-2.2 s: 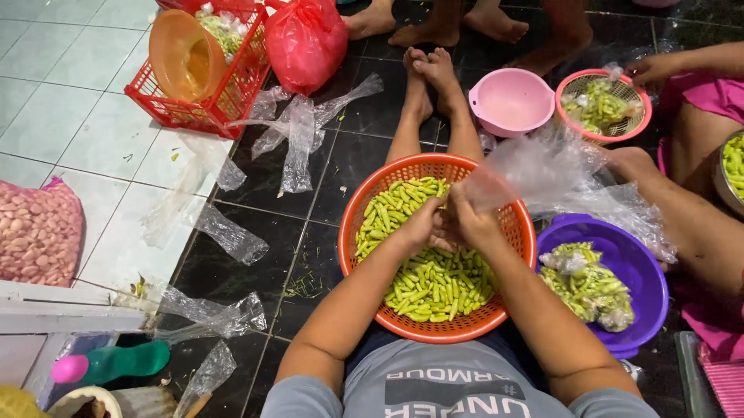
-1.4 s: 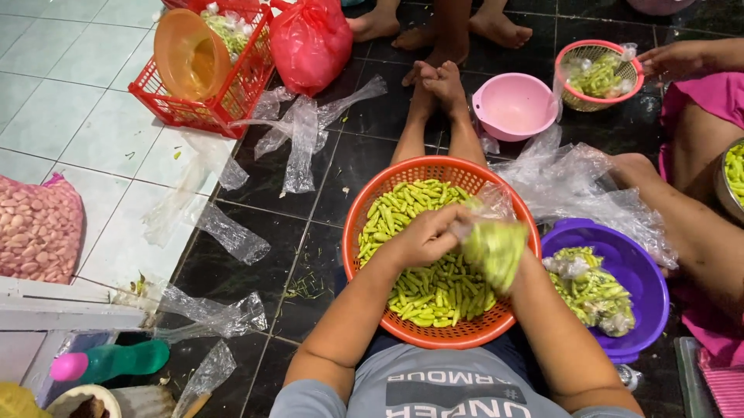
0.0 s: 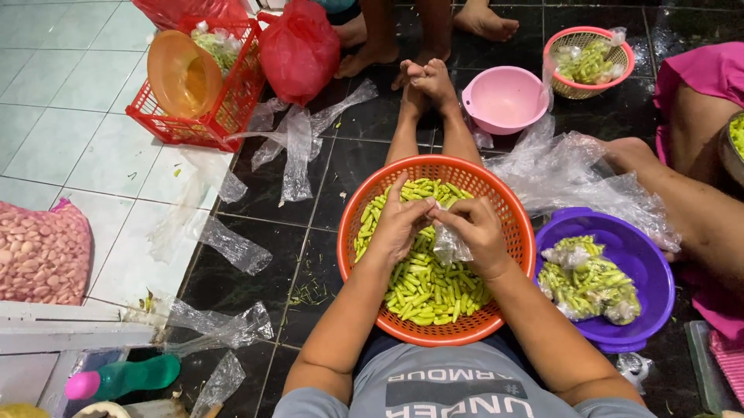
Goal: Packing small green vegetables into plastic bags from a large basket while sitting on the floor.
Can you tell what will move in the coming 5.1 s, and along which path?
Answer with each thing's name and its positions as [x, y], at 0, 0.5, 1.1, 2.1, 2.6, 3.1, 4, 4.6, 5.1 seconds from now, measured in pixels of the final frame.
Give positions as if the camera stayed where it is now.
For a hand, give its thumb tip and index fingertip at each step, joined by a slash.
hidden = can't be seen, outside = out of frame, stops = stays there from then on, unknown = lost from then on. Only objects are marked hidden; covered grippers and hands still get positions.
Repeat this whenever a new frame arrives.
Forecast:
clear plastic bag of green chilies: [450, 242] [434, 239] [449, 225] [447, 224] [461, 223] [594, 235] hidden hidden hidden
long clear plastic bag: [235, 330] [235, 330] [235, 330] [235, 330] [235, 330] [235, 330] [235, 330] [231, 332] [243, 297]
left hand: [431, 203]/[404, 177] [432, 212]/[415, 170] [447, 214]/[444, 175] [440, 219]/[443, 212] [453, 230]/[458, 222] [296, 234]/[288, 225] [213, 298]/[211, 298] [264, 323]/[240, 325] [246, 293]/[248, 293]
right hand: [439, 219]/[436, 213] [442, 215]/[461, 180] [455, 207]/[457, 201] [453, 212]/[452, 203] [468, 201]/[479, 186] [636, 207]/[657, 196] [574, 234]/[606, 215] [557, 231]/[581, 208] [550, 218]/[563, 200]

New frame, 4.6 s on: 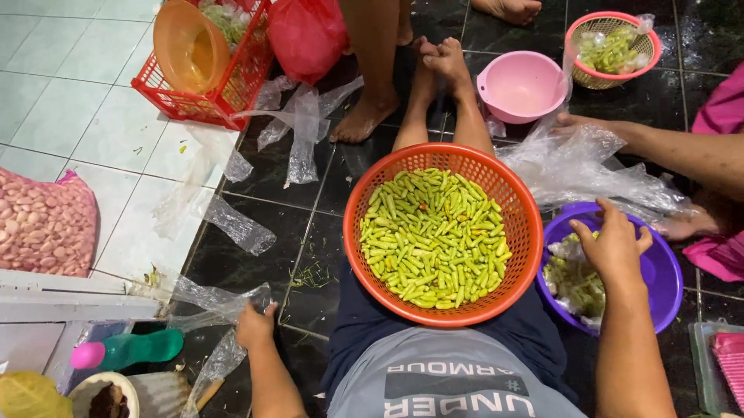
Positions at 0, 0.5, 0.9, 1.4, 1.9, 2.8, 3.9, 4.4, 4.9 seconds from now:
long clear plastic bag: [238, 308] [252, 268] [325, 173] [430, 175] [455, 131] [447, 171] [445, 176] [444, 190] [436, 187]
left hand: [273, 305]/[249, 306] [256, 274]/[258, 274] [314, 179]/[331, 175] [423, 181]/[425, 173] [430, 184]/[435, 187] [418, 188]/[418, 198] [446, 211]/[432, 200] [432, 211]/[424, 195] [423, 202]/[415, 190]
right hand: [573, 226]/[600, 203] [566, 212]/[582, 194] [484, 195]/[485, 176] [433, 188]/[434, 164] [456, 171]/[463, 155] [437, 192]/[433, 195] [441, 186]/[441, 200] [443, 182]/[441, 195] [436, 198]/[439, 199]

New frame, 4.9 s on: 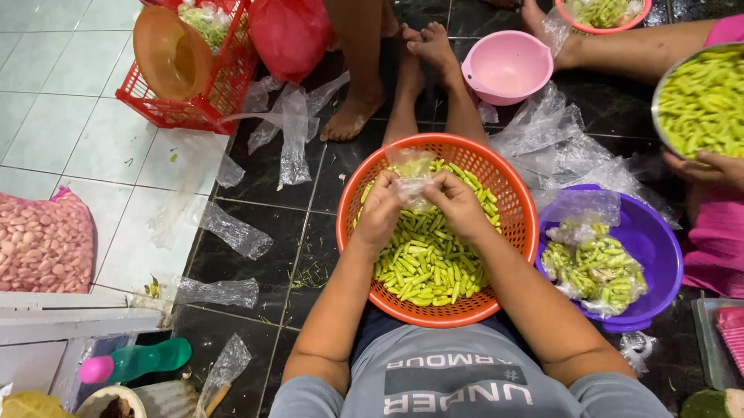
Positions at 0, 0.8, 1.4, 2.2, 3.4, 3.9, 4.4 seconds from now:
long clear plastic bag: [412, 183] [416, 196] [414, 189] [421, 221] [366, 188] [378, 188] [399, 188]
left hand: [408, 196]/[398, 183] [407, 205]/[408, 184] [405, 195]/[405, 180] [435, 238]/[442, 188] [390, 180]/[348, 159] [407, 190]/[366, 158] [417, 195]/[390, 157]
right hand: [422, 189]/[426, 190] [429, 201]/[430, 188] [422, 202]/[417, 202] [419, 227]/[424, 214] [394, 225]/[394, 185] [405, 219]/[407, 192] [451, 185]/[442, 173]

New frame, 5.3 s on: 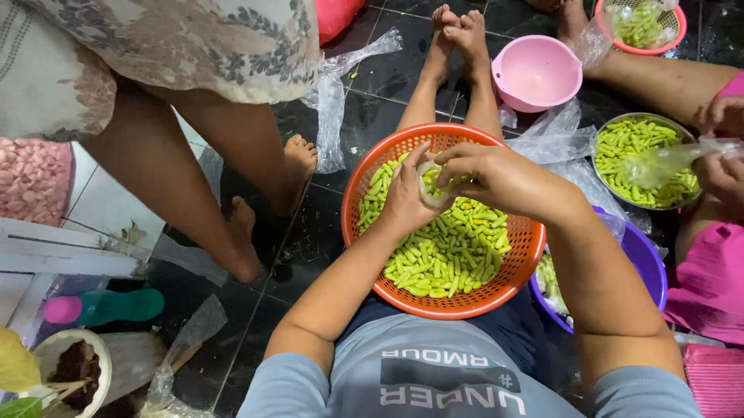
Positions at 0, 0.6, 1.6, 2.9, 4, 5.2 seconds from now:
handful of green chilies: [448, 180] [432, 181] hidden hidden hidden hidden
right hand: [455, 191]/[443, 187] [436, 201]/[410, 161] [430, 186]/[432, 181] [453, 222]/[452, 211] [448, 200]/[443, 180] [447, 186]/[446, 181]

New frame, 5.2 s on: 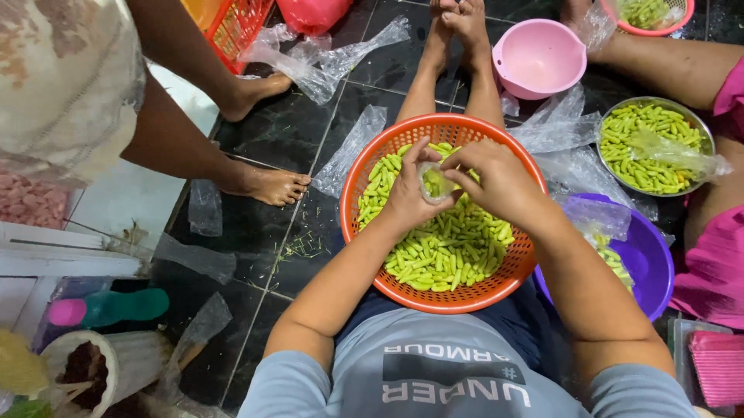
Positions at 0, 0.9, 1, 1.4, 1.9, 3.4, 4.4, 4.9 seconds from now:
long clear plastic bag: [435, 182] [444, 187] [444, 188] [445, 180] [467, 175] [451, 170] [462, 174] [457, 176]
handful of green chilies: hidden hidden hidden hidden hidden hidden [508, 194] [471, 159]
left hand: [457, 196]/[425, 137] [438, 171]/[433, 161] [437, 171]/[432, 157] [454, 215]/[449, 155] [447, 183]/[455, 160] [439, 146]/[433, 141] [454, 147]/[447, 142] [452, 145]/[448, 142]
right hand: [450, 179]/[449, 174] [481, 172]/[470, 160] [491, 167]/[479, 164] [461, 174]/[462, 165] [509, 131]/[500, 137] [446, 247]/[438, 230] [503, 204]/[492, 199] [474, 162]/[473, 153]

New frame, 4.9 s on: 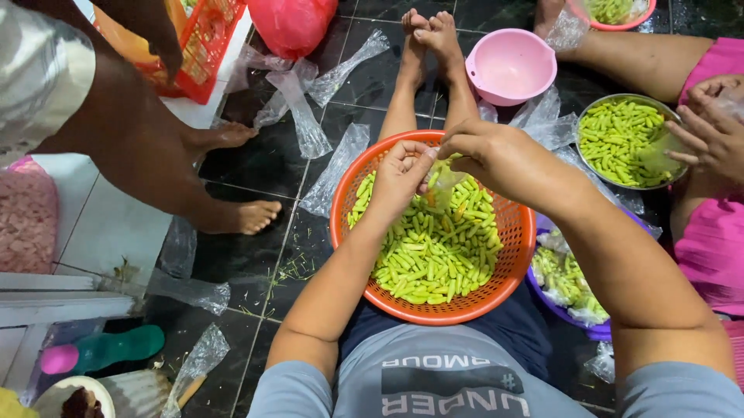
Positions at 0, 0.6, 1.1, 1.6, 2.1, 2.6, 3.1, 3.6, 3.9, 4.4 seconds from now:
long clear plastic bag: [441, 182] [435, 182] [439, 179] [443, 172] [447, 182] [459, 169] [470, 168] [427, 174] [457, 182] [462, 188]
handful of green chilies: [449, 166] [433, 176] hidden hidden hidden hidden hidden hidden hidden hidden
left hand: [432, 153]/[428, 151] [429, 151]/[427, 149] [429, 153]/[425, 150] [424, 152]/[421, 134] [444, 209]/[454, 196] [457, 201]/[465, 195] [442, 178]/[451, 202] [411, 163]/[430, 155] [435, 202]/[439, 210] [449, 214]/[460, 169]
right hand: [452, 168]/[450, 159] [433, 188]/[429, 180] [452, 166]/[458, 160] [458, 164]/[467, 160] [594, 83]/[615, 39] [626, 95]/[638, 57] [484, 149]/[466, 157] [458, 184]/[435, 190] [449, 191]/[454, 206] [451, 196]/[446, 189]

